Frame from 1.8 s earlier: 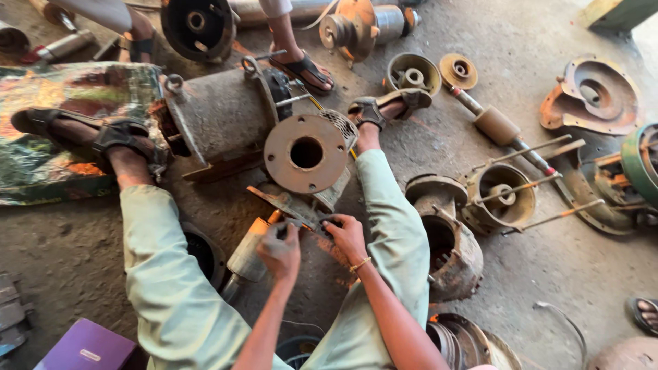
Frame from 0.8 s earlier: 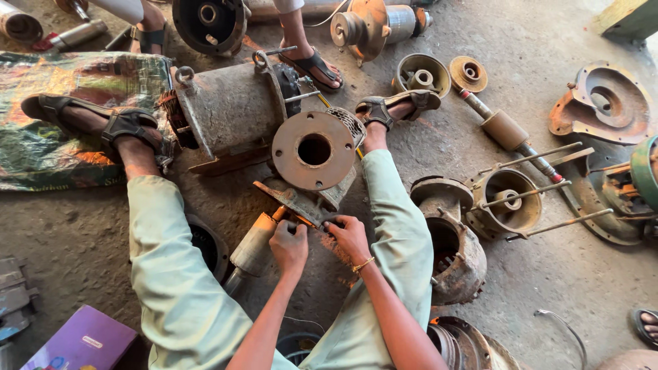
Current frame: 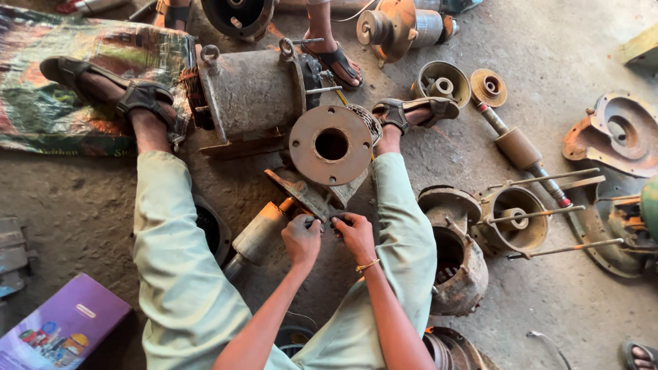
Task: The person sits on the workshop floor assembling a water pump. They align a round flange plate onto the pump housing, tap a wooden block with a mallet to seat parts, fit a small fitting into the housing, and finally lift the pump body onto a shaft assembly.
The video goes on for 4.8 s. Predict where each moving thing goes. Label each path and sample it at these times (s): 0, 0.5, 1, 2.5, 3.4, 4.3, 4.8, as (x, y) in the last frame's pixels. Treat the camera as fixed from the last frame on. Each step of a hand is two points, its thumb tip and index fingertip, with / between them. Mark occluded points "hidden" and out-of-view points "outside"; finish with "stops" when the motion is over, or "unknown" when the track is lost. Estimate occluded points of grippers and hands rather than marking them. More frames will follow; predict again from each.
small thin metal tool: (311, 223) (307, 223) (314, 227) (293, 207) (315, 226) (308, 221) (299, 213)
left hand: (316, 219)/(313, 221) (312, 218)/(310, 218) (316, 219)/(314, 218) (302, 204)/(302, 203) (317, 221)/(317, 221) (313, 216)/(312, 212) (305, 210)/(304, 207)

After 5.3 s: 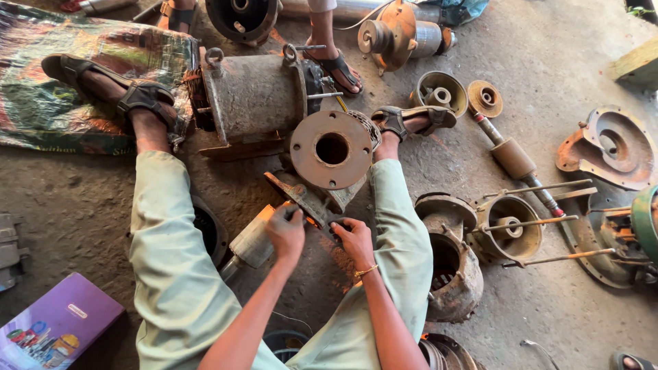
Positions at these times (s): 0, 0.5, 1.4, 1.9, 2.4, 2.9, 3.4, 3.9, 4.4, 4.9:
small thin metal tool: (292, 213) (296, 220) (309, 227) (305, 225) (311, 228) (317, 221) (311, 215) (311, 220) (314, 229) (314, 228)
left hand: (301, 213)/(300, 211) (302, 217)/(300, 214) (313, 222)/(311, 220) (311, 219)/(308, 217) (316, 222)/(315, 220) (320, 217)/(320, 216) (312, 213)/(311, 209) (316, 215)/(314, 213) (317, 222)/(317, 220) (318, 224)/(317, 223)

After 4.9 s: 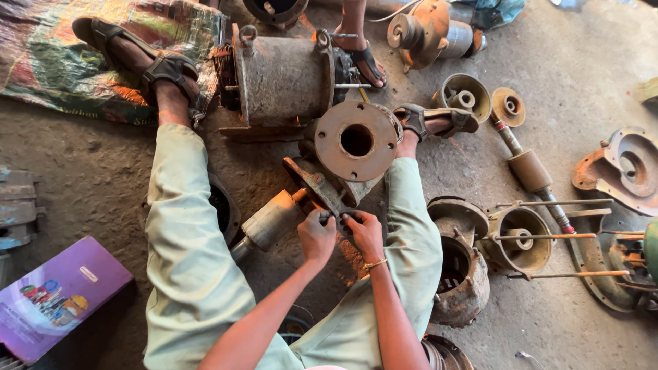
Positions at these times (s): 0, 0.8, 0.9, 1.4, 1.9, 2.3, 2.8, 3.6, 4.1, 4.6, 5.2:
small thin metal tool: (325, 219) (319, 216) (318, 217) (311, 206) (306, 196) (311, 200) (314, 201) (320, 202) stops
left hand: (330, 215)/(328, 213) (326, 214)/(324, 212) (324, 214)/(323, 213) (320, 205)/(319, 203) (315, 197)/(316, 196) (320, 200)/(321, 196) (318, 196)/(318, 195) (323, 195)/(323, 192) (323, 197)/(321, 194) (327, 200)/(323, 195) (331, 201)/(322, 194)

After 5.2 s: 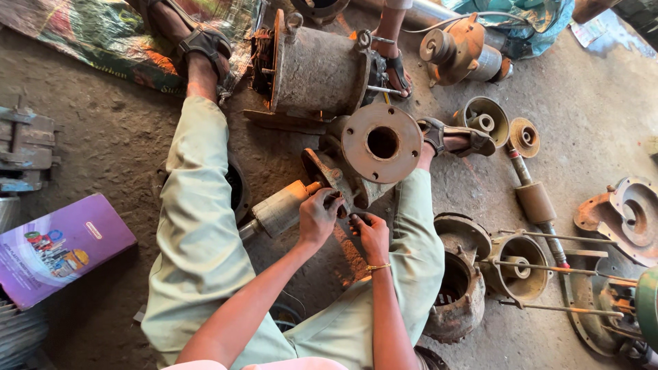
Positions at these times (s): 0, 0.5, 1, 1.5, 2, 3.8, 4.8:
small thin metal tool: (331, 201) (329, 206) (325, 209) (315, 199) (323, 204) hidden hidden
left hand: (342, 199)/(334, 192) (338, 203)/(334, 198) (335, 207)/(333, 201) (326, 195)/(323, 191) (332, 196)/(331, 194) (326, 199)/(325, 201) (333, 215)/(332, 218)
right hand: (353, 212)/(350, 214) (355, 217)/(352, 220) (356, 223)/(352, 225) stops

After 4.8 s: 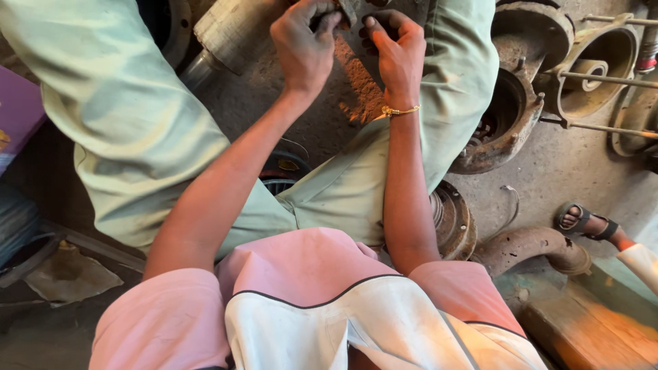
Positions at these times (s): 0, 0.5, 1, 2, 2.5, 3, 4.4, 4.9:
small dark flat piece: (366, 30) (366, 30) (366, 30) (369, 32) (367, 29) (367, 27) (321, 41) hidden
small thin metal tool: hidden hidden hidden hidden hidden outside (300, 30) (269, 10)
left hand: (329, 4)/(328, 10) outside outside outside/(303, 2) outside outside (312, 36)/(312, 27) outside
right hand: (371, 19)/(366, 24) (370, 21)/(366, 21) (370, 20)/(367, 21) (371, 20)/(366, 24) (370, 19)/(366, 18) (367, 18)/(364, 19) (323, 41)/(319, 34) outside

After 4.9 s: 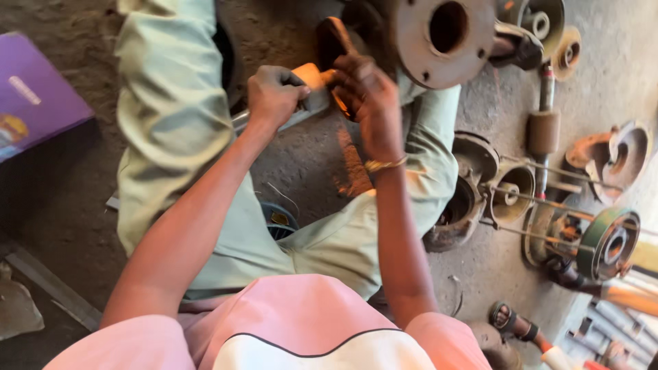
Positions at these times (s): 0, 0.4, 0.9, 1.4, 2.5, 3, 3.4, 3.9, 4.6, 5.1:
small dark flat piece: hidden hidden hidden hidden (323, 103) (326, 101) (325, 100) (331, 98) (329, 94) (332, 92)
small thin metal tool: (302, 102) (304, 96) (296, 82) (288, 77) hidden hidden hidden hidden (281, 71) hidden
left hand: (306, 89)/(302, 86) (305, 81)/(304, 83) (294, 72)/(298, 62) (297, 69)/(297, 68) (321, 101)/(321, 97) (319, 106)/(320, 99) (319, 102)/(318, 97) (307, 89)/(312, 83) (296, 69)/(291, 60) (308, 55)/(286, 29)
right hand: (366, 69)/(349, 59) (402, 37)/(363, 37) (377, 90)/(323, 81) (350, 94)/(326, 85) (324, 102)/(320, 103) (331, 100)/(324, 104) (331, 103)/(327, 98) (341, 100)/(337, 95) (342, 97)/(339, 91) (343, 96)/(338, 89)

